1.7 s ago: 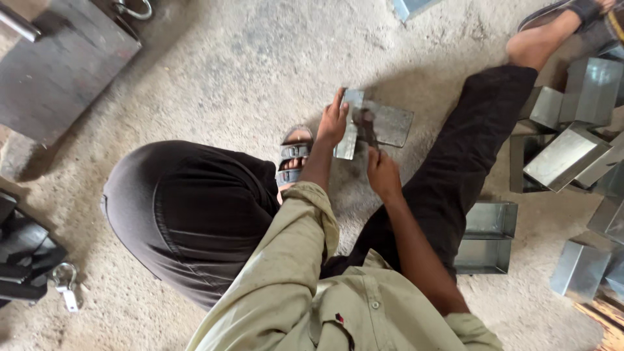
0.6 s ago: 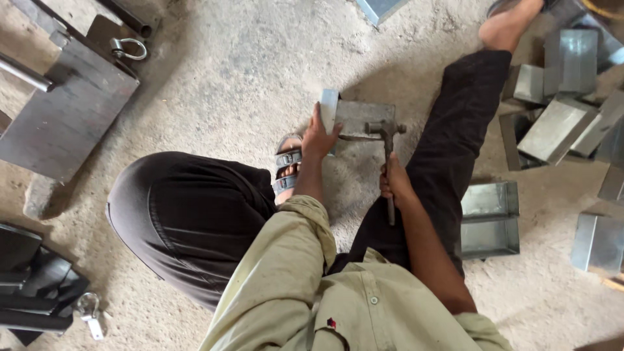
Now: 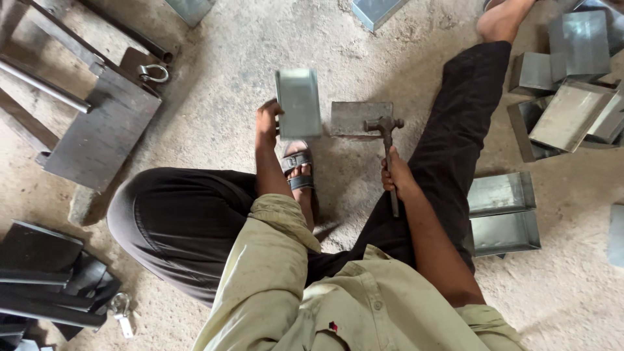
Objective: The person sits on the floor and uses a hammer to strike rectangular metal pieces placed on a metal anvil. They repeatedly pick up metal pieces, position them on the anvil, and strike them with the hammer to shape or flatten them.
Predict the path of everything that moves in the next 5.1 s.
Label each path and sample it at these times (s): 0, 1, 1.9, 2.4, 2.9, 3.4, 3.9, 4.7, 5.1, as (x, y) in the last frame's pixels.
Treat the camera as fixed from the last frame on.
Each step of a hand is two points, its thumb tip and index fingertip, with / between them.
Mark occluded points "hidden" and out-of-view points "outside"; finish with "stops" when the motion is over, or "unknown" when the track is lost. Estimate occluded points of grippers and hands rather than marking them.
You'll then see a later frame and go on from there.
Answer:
ball-peen hammer: (388, 148) (387, 148) (387, 144) (388, 142) (417, 124) (444, 102) (407, 101) (404, 102) (405, 110)
rectangular sheet-metal box: (298, 103) (340, 120) (338, 124) (339, 126) (337, 112) stops
left hand: (280, 111)/(284, 105) (300, 108)/(319, 120) (329, 121)/(323, 121) (325, 122)/(314, 102) (353, 102)/(354, 93) (355, 101)/(354, 97) (356, 102)/(355, 98) (354, 104)/(352, 99) (352, 119)/(339, 91)
right hand: (393, 146)/(385, 165) (395, 146)/(385, 164) (392, 143)/(381, 160) (393, 143)/(383, 158) (407, 138)/(402, 146) (416, 136)/(427, 116) (397, 130)/(408, 116) (399, 130)/(413, 115) (400, 137)/(411, 124)

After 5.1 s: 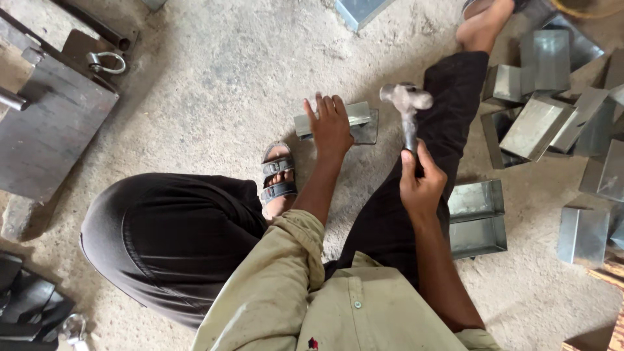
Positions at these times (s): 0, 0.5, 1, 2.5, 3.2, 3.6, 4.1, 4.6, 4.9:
ball-peen hammer: (409, 122) (386, 122) (399, 124) (446, 134) (410, 146) (409, 153) (400, 147) (379, 134) (429, 111)
rectangular sheet-metal box: (331, 121) (331, 120) (333, 118) (344, 121) (342, 124) (334, 105) (334, 134) (343, 143) (338, 116)
left hand: (346, 125)/(333, 95) (338, 113)/(335, 102) (338, 101)/(338, 85) (360, 101)/(353, 111) (361, 107)/(351, 117) (352, 122)/(369, 109) (351, 119)/(350, 111) (344, 124)/(352, 104) (353, 105)/(362, 90)
right hand: (403, 150)/(414, 136) (390, 145)/(399, 135) (397, 151)/(403, 140) (423, 168)/(444, 156) (405, 175)/(415, 155) (404, 177)/(414, 158) (395, 178)/(406, 157) (384, 158)/(390, 138) (420, 157)/(437, 138)

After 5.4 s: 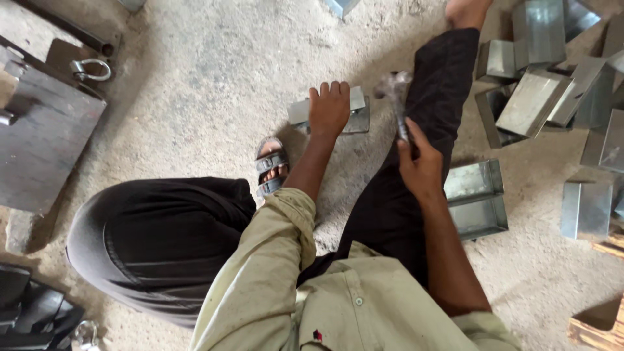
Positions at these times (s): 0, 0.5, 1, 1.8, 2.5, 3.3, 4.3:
ball-peen hammer: (399, 109) (381, 106) (376, 108) (322, 141) (308, 127) (431, 118) (447, 117)
rectangular sheet-metal box: (327, 108) (327, 113) (329, 113) (356, 100) (345, 107) (332, 104) (333, 118)
left hand: (343, 95)/(341, 90) (344, 97)/(341, 94) (345, 99)/(343, 95) (338, 114)/(336, 97) (346, 114)/(340, 96) (359, 137)/(347, 119) (357, 95)/(345, 118)
right hand: (399, 135)/(410, 112) (390, 131)/(397, 107) (390, 146)/(399, 127) (395, 177)/(423, 147) (375, 145)/(385, 119) (418, 165)/(436, 142) (423, 165)/(441, 151)

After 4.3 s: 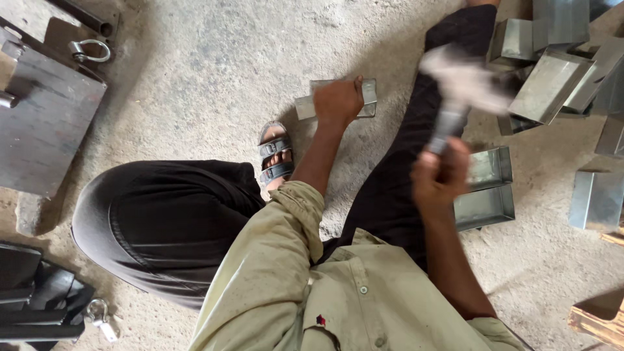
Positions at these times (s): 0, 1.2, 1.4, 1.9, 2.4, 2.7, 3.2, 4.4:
ball-peen hammer: (454, 107) (386, 129) (385, 132) (429, 143) (470, 193) (470, 193) (470, 193) (371, 116)
rectangular sheet-metal box: (335, 101) (328, 97) (320, 89) (304, 96) hidden hidden hidden hidden
rectangular sheet-metal box: (484, 169) (484, 169) (484, 169) (484, 169) (484, 169) (489, 177) (395, 112) (331, 122)
left hand: (360, 77)/(348, 101) (350, 74)/(339, 86) (346, 91)/(340, 92) (279, 83)/(258, 77) (331, 76)/(321, 42) (349, 77)/(353, 66) (333, 89)/(344, 74) (334, 97)/(346, 82)
right hand: (428, 153)/(447, 139) (386, 161)/(397, 142) (380, 154)/(388, 135) (397, 154)/(395, 139) (486, 179)/(483, 185) (484, 152)/(493, 159) (555, 121)/(579, 101) (377, 138)/(385, 107)

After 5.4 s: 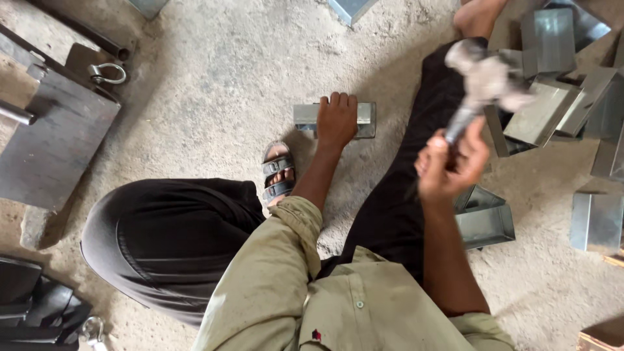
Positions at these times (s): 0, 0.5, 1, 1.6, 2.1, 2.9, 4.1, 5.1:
ball-peen hammer: (472, 102) (393, 120) (392, 134) (396, 122) (389, 111) (374, 117) (418, 102) (405, 134)
rectangular sheet-metal box: (332, 116) (332, 115) (332, 123) (333, 117) (332, 119) (357, 106) (336, 120) (334, 114)
left hand: (351, 112)/(350, 107) (351, 107)/(350, 103) (350, 108)/(348, 104) (351, 106)/(349, 102) (350, 108)/(348, 105) (343, 121)/(338, 104) (361, 117)/(362, 105) (351, 137)/(350, 127)
right hand: (434, 146)/(464, 128) (392, 141)/(402, 120) (397, 149)/(405, 129) (390, 148)/(401, 129) (388, 135)/(397, 118) (382, 166)/(398, 135) (412, 143)/(426, 125) (398, 160)/(409, 146)

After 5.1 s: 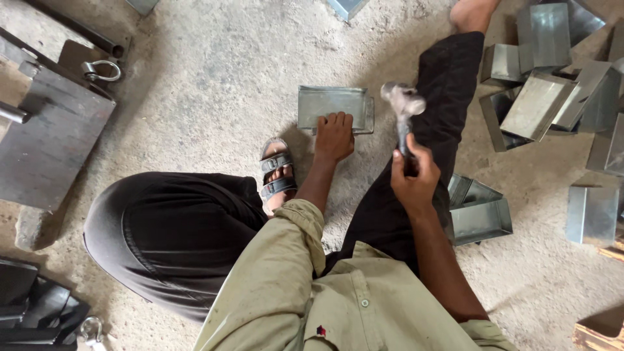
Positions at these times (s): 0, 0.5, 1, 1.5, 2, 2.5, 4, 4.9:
ball-peen hammer: (404, 123) (434, 117) (407, 129) (406, 143) (403, 146) (404, 121) (386, 123) (398, 137)
rectangular sheet-metal box: (331, 107) (331, 108) (337, 118) (335, 116) (325, 99) (330, 121) (332, 111) (333, 104)
left hand: (348, 130)/(347, 120) (354, 111)/(352, 106) (361, 98)/(358, 101) (360, 100)/(354, 104) (345, 107)/(353, 96) (332, 103)/(346, 91) (351, 95)/(350, 90) (348, 92)/(351, 82)
right hand: (396, 151)/(407, 137) (422, 159)/(437, 144) (402, 153)/(414, 133) (399, 162)/(409, 149) (397, 168)/(407, 152) (398, 152)/(410, 134) (392, 147)/(396, 127) (392, 145)/(402, 127)

